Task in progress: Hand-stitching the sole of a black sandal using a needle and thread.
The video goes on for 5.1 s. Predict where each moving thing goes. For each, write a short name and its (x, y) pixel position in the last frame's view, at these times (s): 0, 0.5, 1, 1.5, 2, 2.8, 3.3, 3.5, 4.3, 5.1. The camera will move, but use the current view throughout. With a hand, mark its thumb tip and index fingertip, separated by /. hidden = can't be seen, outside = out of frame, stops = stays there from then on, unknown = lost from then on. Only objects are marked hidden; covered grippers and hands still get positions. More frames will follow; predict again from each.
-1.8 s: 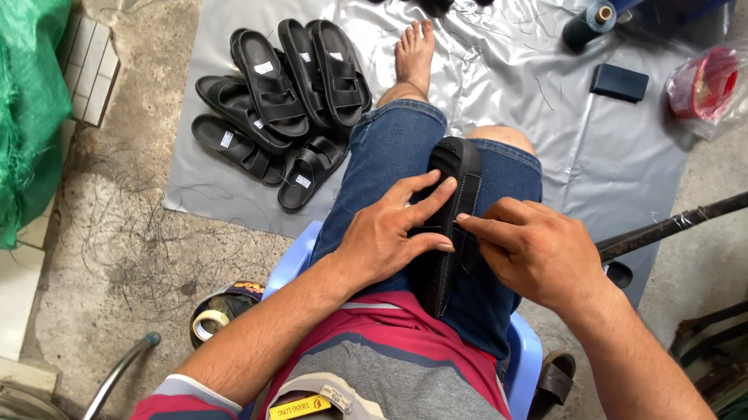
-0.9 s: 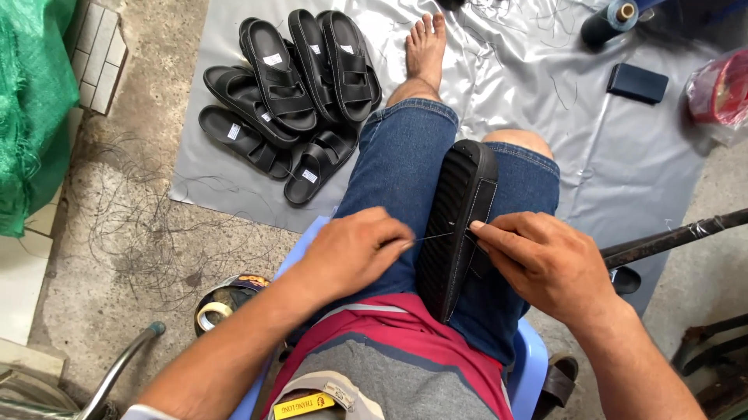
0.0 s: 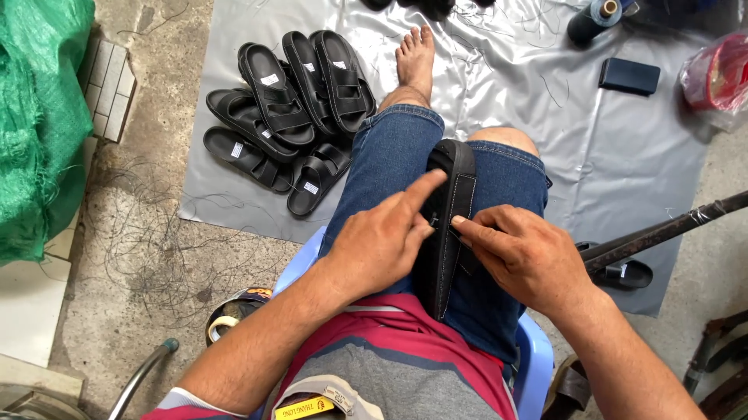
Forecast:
stitching awl needle: (451, 225) (497, 215) (505, 240) (500, 243) (479, 227) (477, 220) (458, 217) stops
stitching thread: (432, 223) (471, 231) (457, 231) (454, 242) (454, 235) (458, 227) (433, 223) (456, 228) hidden hidden
left hand: (425, 229)/(440, 170) (449, 245)/(461, 204) (447, 227)/(450, 219) (433, 256)/(440, 252) (411, 238)/(423, 223) (418, 234)/(441, 205) (424, 234)/(431, 185) (439, 244)/(444, 184) (441, 245)/(445, 187) (448, 239)/(446, 175)
right hand: (472, 239)/(451, 222) (539, 250)/(503, 208) (466, 238)/(460, 230) (468, 255)/(467, 260) (476, 232)/(472, 221) (465, 221)/(466, 211) (496, 237)/(462, 213) (496, 234)/(461, 214) (481, 243)/(460, 214) (467, 221)/(461, 211)

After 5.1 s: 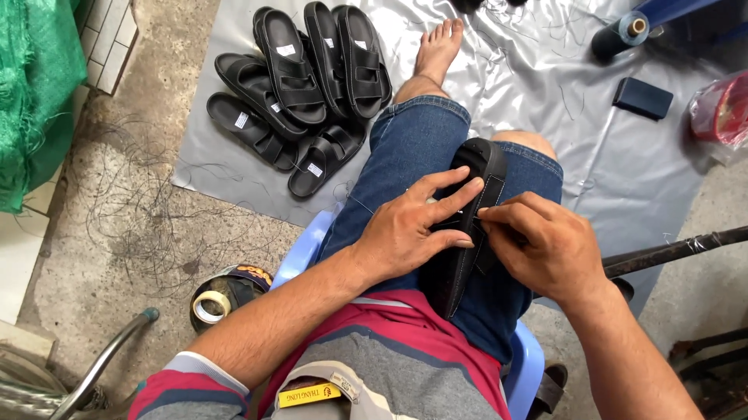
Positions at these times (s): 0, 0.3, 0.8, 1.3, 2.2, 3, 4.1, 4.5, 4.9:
stitching awl needle: (478, 218) (486, 220) (481, 222) (525, 223) hidden (502, 225) (484, 218) stops
stitching thread: hidden (457, 226) (459, 220) (502, 226) (488, 246) (483, 222) (484, 231) (473, 229) (463, 227)
left hand: (472, 243)/(481, 178) (439, 235)/(441, 229) (445, 223)/(449, 206) (484, 252)/(492, 202) (458, 259)/(466, 250) (462, 253)/(470, 200) (462, 243)/(478, 183) (466, 242)/(481, 186) (474, 243)/(486, 187)
right hand: (488, 226)/(484, 215) (504, 233)/(492, 219) (498, 242)/(487, 220) (566, 267)/(535, 217) (563, 248)/(556, 247) (493, 226)/(490, 216) (521, 237)/(489, 214) (504, 237)/(484, 213) (497, 224)/(493, 219)

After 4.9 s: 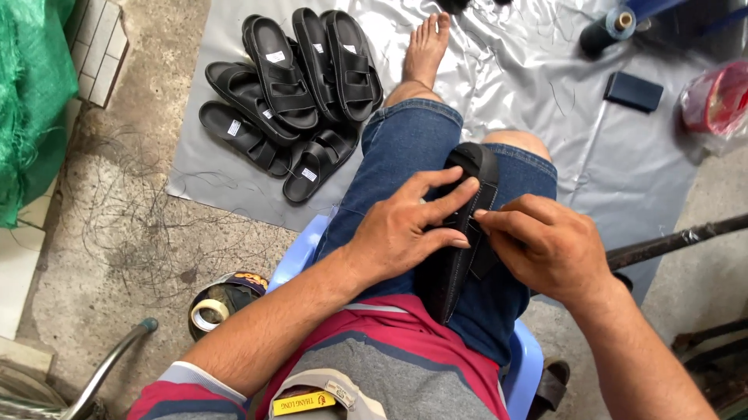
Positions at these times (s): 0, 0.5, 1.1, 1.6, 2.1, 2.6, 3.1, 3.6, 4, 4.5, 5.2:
stitching awl needle: (473, 218) (475, 216) (472, 216) (516, 214) (511, 215) (507, 216) (502, 217) (501, 222) (478, 212) (475, 210) (466, 213)
stitching thread: (453, 226) (441, 224) (473, 223) (497, 223) (480, 224) (474, 240) (452, 225) (479, 224) (449, 214) (474, 220) hidden
left hand: (465, 242)/(475, 185) (419, 234)/(418, 230) (442, 231)/(466, 201) (483, 251)/(488, 196) (464, 247)/(470, 235) (429, 245)/(457, 227) (403, 216)/(447, 211) (428, 229)/(450, 201) (430, 212)/(442, 162) (456, 235)/(471, 173) (452, 237)/(464, 180)
right hand: (487, 222)/(483, 217) (494, 226)/(482, 211) (485, 233)/(476, 214) (556, 253)/(526, 209) (484, 238)/(490, 234) (535, 216)/(552, 169) (487, 213)/(487, 204) (488, 222)/(489, 213) (515, 230)/(481, 206) (513, 227)/(480, 205) (495, 221)/(471, 211)

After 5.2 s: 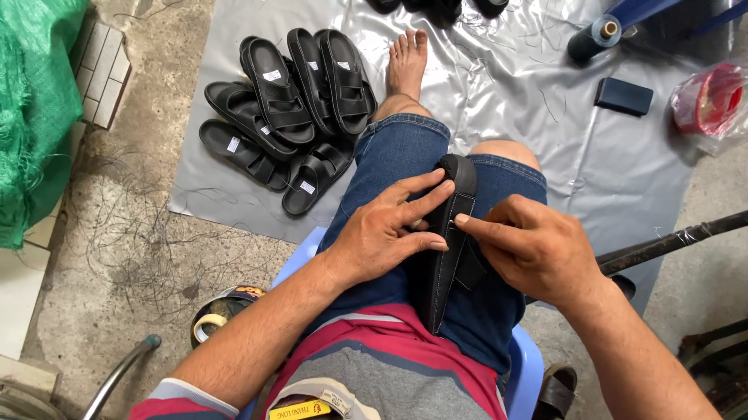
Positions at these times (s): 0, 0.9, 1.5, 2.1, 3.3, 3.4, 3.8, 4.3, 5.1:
black sandal: (445, 241) (448, 241) (451, 243) (450, 244) (465, 248) (465, 248) (456, 248) (455, 241) (449, 237)
stitching awl needle: (455, 222) (466, 221) (512, 210) hidden (492, 213) (495, 216) (502, 232) (513, 256) (571, 258)
stitching thread: hidden hidden (492, 211) (470, 233) (445, 233) (475, 211) (472, 222) (467, 234) (434, 222)
left hand: (442, 245)/(450, 190) (439, 232)/(453, 226) (471, 251)/(476, 199) (452, 247)/(458, 237) (430, 271)/(453, 271) (451, 269)/(454, 206) (442, 246)/(450, 191) (447, 275)/(455, 222) (281, 157)/(306, 173)
right hand: (484, 228)/(459, 219) (484, 238)/(470, 216) (560, 247)/(519, 204) (483, 235)/(481, 230) (482, 209)/(479, 200) (483, 213)/(480, 204) (485, 224)/(484, 218) (476, 246)/(474, 238) (564, 254)/(560, 253)

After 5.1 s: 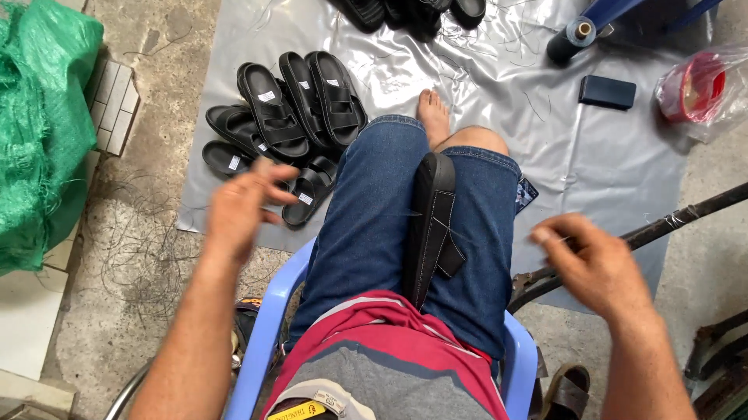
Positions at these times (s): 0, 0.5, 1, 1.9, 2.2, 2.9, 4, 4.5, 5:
stitching awl needle: (545, 240) (440, 211) (440, 211) (444, 210) (438, 206) (442, 209) (477, 229) (487, 211) (493, 165)
stitching thread: (411, 215) (435, 222) hidden hidden (405, 218) hidden (441, 217) (440, 225) (420, 220)
left hand: (266, 161)/(291, 176) (422, 233)/(427, 178) (425, 232)/(432, 180) (437, 227)/(438, 175) (376, 230)/(383, 228) (413, 223)/(447, 183) (433, 214)/(439, 205) (419, 235)/(427, 229) (403, 255)/(422, 264)
right hand: (536, 237)/(534, 238) (472, 226)/(446, 208) (473, 230)/(445, 206) (460, 211)/(450, 205) (456, 220)/(445, 205) (456, 224)/(445, 203) (442, 224)/(443, 237) (457, 226)/(462, 231) (463, 180)/(461, 188)

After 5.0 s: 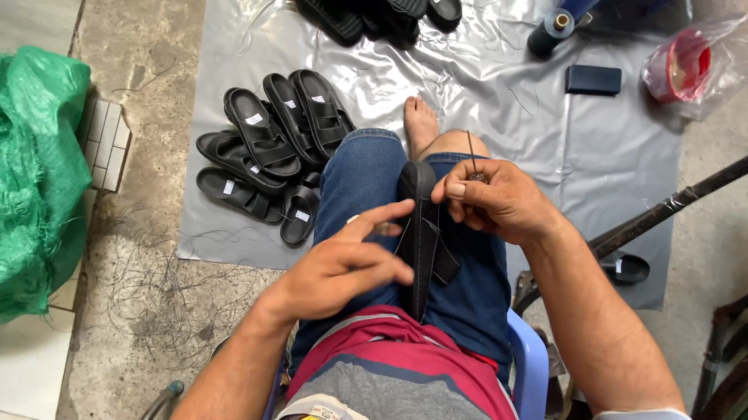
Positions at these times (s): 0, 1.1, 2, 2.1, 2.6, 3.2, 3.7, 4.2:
stitching awl needle: (475, 167) (437, 204) (429, 210) stops
stitching thread: (406, 231) (389, 217) hidden hidden hidden (395, 223) (416, 212) hidden
left hand: (390, 270)/(409, 277) (353, 208)/(353, 171) (417, 233)/(416, 181) (420, 233)/(421, 183) (417, 228)/(416, 175) (364, 235)/(368, 232) (408, 227)/(417, 220) (400, 227)/(435, 187)
right hand: (446, 185)/(445, 193) (475, 225)/(441, 199) (460, 227)/(434, 207) (455, 227)/(434, 205) (450, 220)/(435, 212) (454, 222)/(434, 208) (453, 224)/(431, 205) (465, 243)/(433, 206)

